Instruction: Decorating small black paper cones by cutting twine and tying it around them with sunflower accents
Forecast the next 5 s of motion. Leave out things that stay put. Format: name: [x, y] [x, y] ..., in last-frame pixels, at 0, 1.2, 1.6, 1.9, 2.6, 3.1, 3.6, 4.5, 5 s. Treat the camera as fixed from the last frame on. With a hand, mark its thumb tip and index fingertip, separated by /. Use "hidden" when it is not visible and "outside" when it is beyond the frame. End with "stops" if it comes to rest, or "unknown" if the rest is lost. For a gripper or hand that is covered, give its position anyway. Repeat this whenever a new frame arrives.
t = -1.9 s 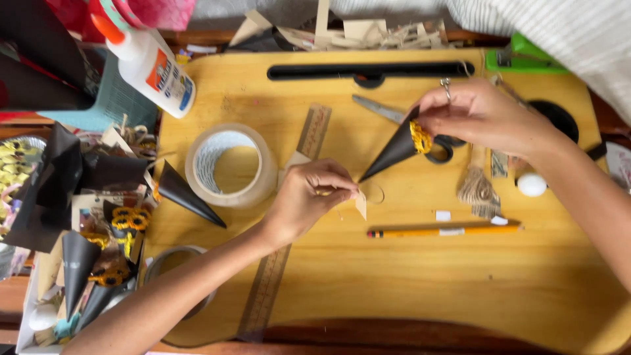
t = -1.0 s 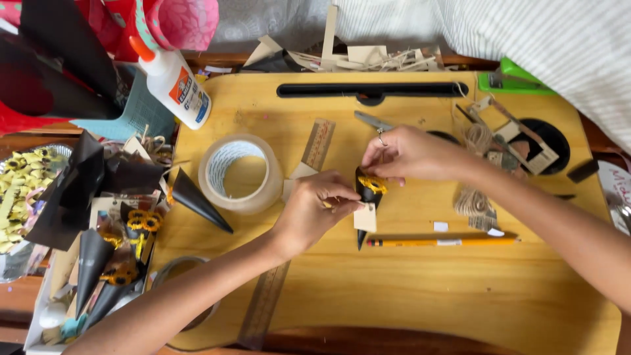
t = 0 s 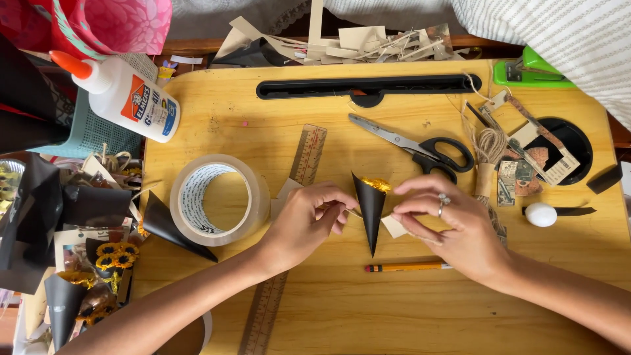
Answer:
black paper cone with sunflowers: [370, 205] [373, 215] [372, 223] [374, 216] [365, 215] [364, 215] [363, 221] [360, 221] [358, 223]
beige paper tag on twine: [394, 226] [407, 209] [392, 215] [404, 217] [392, 226] [388, 227] [387, 231] [383, 231] [378, 238]
left hand: [340, 211]/[356, 208] [360, 230]/[366, 230] [367, 224]/[365, 219] [359, 219]/[355, 216] [348, 207]/[359, 204] [348, 222]/[360, 221] [361, 217]/[372, 217] [364, 215]/[373, 211] [359, 218]/[370, 218]
right hand: [405, 218]/[393, 211] [384, 199]/[378, 198] [385, 203]/[370, 193] [396, 207]/[381, 187] [378, 208]/[367, 198] [379, 205]/[365, 198] [375, 206]/[368, 201] [375, 215]/[362, 205] [375, 218]/[365, 211]

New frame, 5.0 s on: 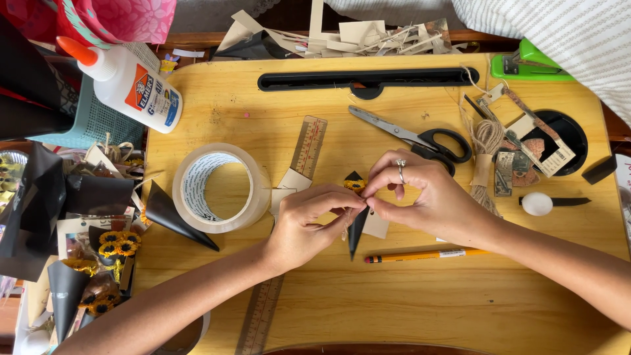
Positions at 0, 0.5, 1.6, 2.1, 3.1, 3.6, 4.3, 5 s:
black paper cone with sunflowers: [356, 209] [354, 201] [360, 199] [357, 191] [355, 186] [346, 182] [349, 178] [352, 179]
beige paper tag on twine: [376, 225] [369, 227] [379, 221] [375, 219] [366, 212] [341, 205] [353, 194] [370, 189]
left hand: [357, 205]/[368, 205] [357, 204]/[367, 208] [362, 199]/[356, 193] [363, 211]/[371, 218] [348, 185]/[343, 183] [337, 169]/[333, 174] [349, 168]/[347, 171] [329, 173]/[336, 170]
right hand: [373, 206]/[362, 199] [371, 210]/[368, 204] [374, 202]/[368, 202] [383, 196]/[364, 194] [385, 194]/[380, 188] [383, 194]/[380, 193] [386, 198]/[382, 193] [391, 200]/[391, 203]

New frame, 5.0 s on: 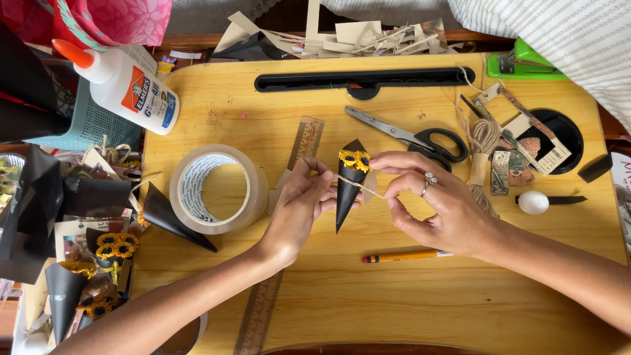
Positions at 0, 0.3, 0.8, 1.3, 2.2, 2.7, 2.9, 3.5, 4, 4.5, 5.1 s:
black paper cone with sunflowers: [350, 179] [356, 175] [370, 168] [373, 174] [376, 185] [364, 169] [363, 169] [364, 168] [359, 151] [373, 167] [366, 162]
beige paper tag on twine: [368, 189] hidden hidden hidden hidden hidden [382, 196] [385, 191] [380, 181] [394, 181] [386, 194]
left hand: [327, 174]/[334, 171] [330, 181]/[336, 182] [342, 191]/[351, 197] [372, 202]/[376, 167] [371, 212]/[369, 167] [365, 196]/[357, 147] [363, 194]/[356, 147] [372, 204]/[374, 158] [372, 184]/[367, 144] [376, 194]/[374, 152] [371, 199]/[371, 146]
right hand: [388, 200]/[389, 202] [400, 191]/[387, 179] [383, 188]/[390, 182] [382, 201]/[394, 191] [423, 200]/[410, 186] [393, 207]/[404, 182] [386, 201]/[397, 194] [400, 187]/[392, 152] [395, 184]/[388, 172] [411, 178]/[401, 168] [410, 170]/[404, 156]

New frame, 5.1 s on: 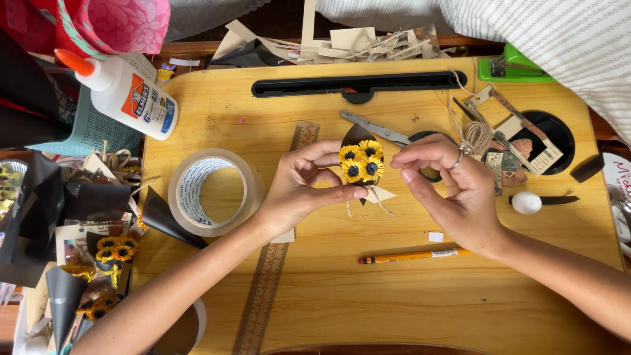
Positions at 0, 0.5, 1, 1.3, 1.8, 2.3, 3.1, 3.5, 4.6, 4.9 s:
black paper cone with sunflowers: [360, 164] [363, 167] [361, 166] [363, 167] [357, 162] [368, 177] [361, 169] [359, 171] [363, 174] [361, 169]
beige paper tag on twine: [380, 194] [381, 197] [373, 207] [382, 201] [380, 187] [381, 188] [382, 190] [381, 200] [374, 205] [376, 208]
left hand: [365, 199]/[364, 147] [368, 203]/[370, 160] [368, 199]/[365, 158] [370, 201]/[368, 156] [366, 194]/[361, 149] [365, 202]/[365, 157] [367, 199]/[362, 157] [372, 204]/[362, 169] [373, 203]/[365, 165] [370, 199]/[360, 160]
right hand: [402, 171]/[396, 157] [386, 186]/[386, 174] [375, 199]/[369, 179] [373, 205]/[372, 181] [406, 182]/[388, 161] [385, 195]/[387, 191] [388, 195]/[391, 181] [360, 219]/[358, 221] [392, 203]/[389, 198] [395, 198]/[396, 190]

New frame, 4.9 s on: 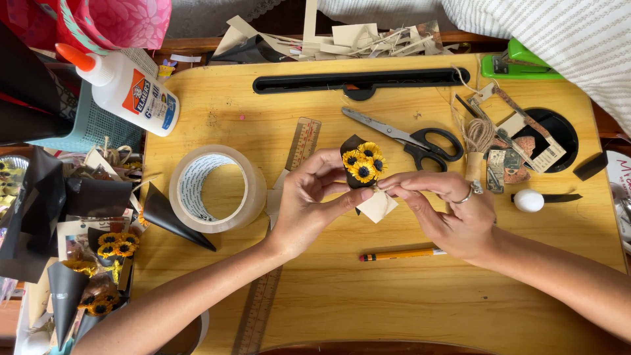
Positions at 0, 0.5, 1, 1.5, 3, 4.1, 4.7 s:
black paper cone with sunflowers: [362, 166] [369, 169] [362, 166] [365, 168] [351, 175] [357, 184] [364, 168]
beige paper tag on twine: [377, 205] [384, 209] [376, 196] [381, 196] [375, 192] [381, 199] [385, 194]
left hand: [371, 196]/[361, 157] [376, 208]/[367, 155] [366, 198]/[360, 152] [374, 206]/[365, 152] [363, 201]/[349, 160] [360, 205]/[345, 173] [372, 193]/[360, 155]
right hand: [396, 194]/[397, 187] [395, 197]/[400, 190] [399, 197]/[406, 189] [407, 197]/[413, 192] [396, 209]/[387, 202] [385, 203]/[374, 187] [384, 197]/[382, 185]

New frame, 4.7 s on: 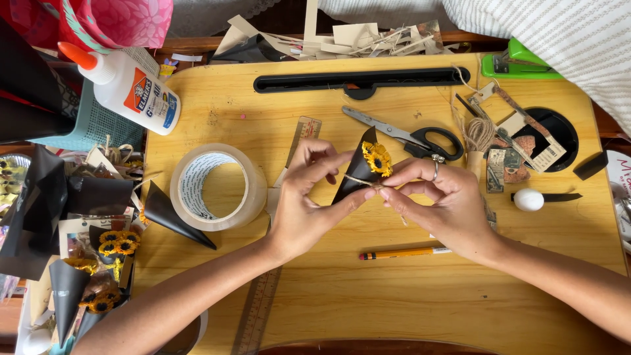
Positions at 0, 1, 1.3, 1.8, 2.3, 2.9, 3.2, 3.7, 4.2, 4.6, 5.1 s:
black paper cone with sunflowers: [363, 168] [370, 182] [367, 167] [356, 178] [351, 198] [348, 192] [347, 192] [347, 185] [347, 184] [348, 180] [353, 187]
beige paper tag on twine: [384, 193] [375, 209] [369, 205] [364, 211] [365, 219] [359, 206] [357, 206] [357, 198] [355, 196] [350, 194] [355, 202]
left hand: [371, 192]/[359, 154] [359, 189]/[369, 188] [356, 182]/[362, 179] [347, 202]/[352, 169] [349, 216]/[350, 185] [354, 216]/[344, 171] [345, 213]/[335, 180] [343, 197]/[332, 183] [349, 196]/[342, 172] [348, 197]/[342, 172] [349, 204]/[343, 174]
right hand: [383, 196]/[381, 184] [383, 193]/[369, 177] [390, 176]/[377, 158] [384, 179]/[369, 158] [374, 208]/[365, 182] [372, 205]/[370, 197] [375, 208]/[375, 195] [370, 211]/[373, 182] [368, 206]/[368, 183] [374, 209]/[375, 186] [366, 215]/[363, 168]

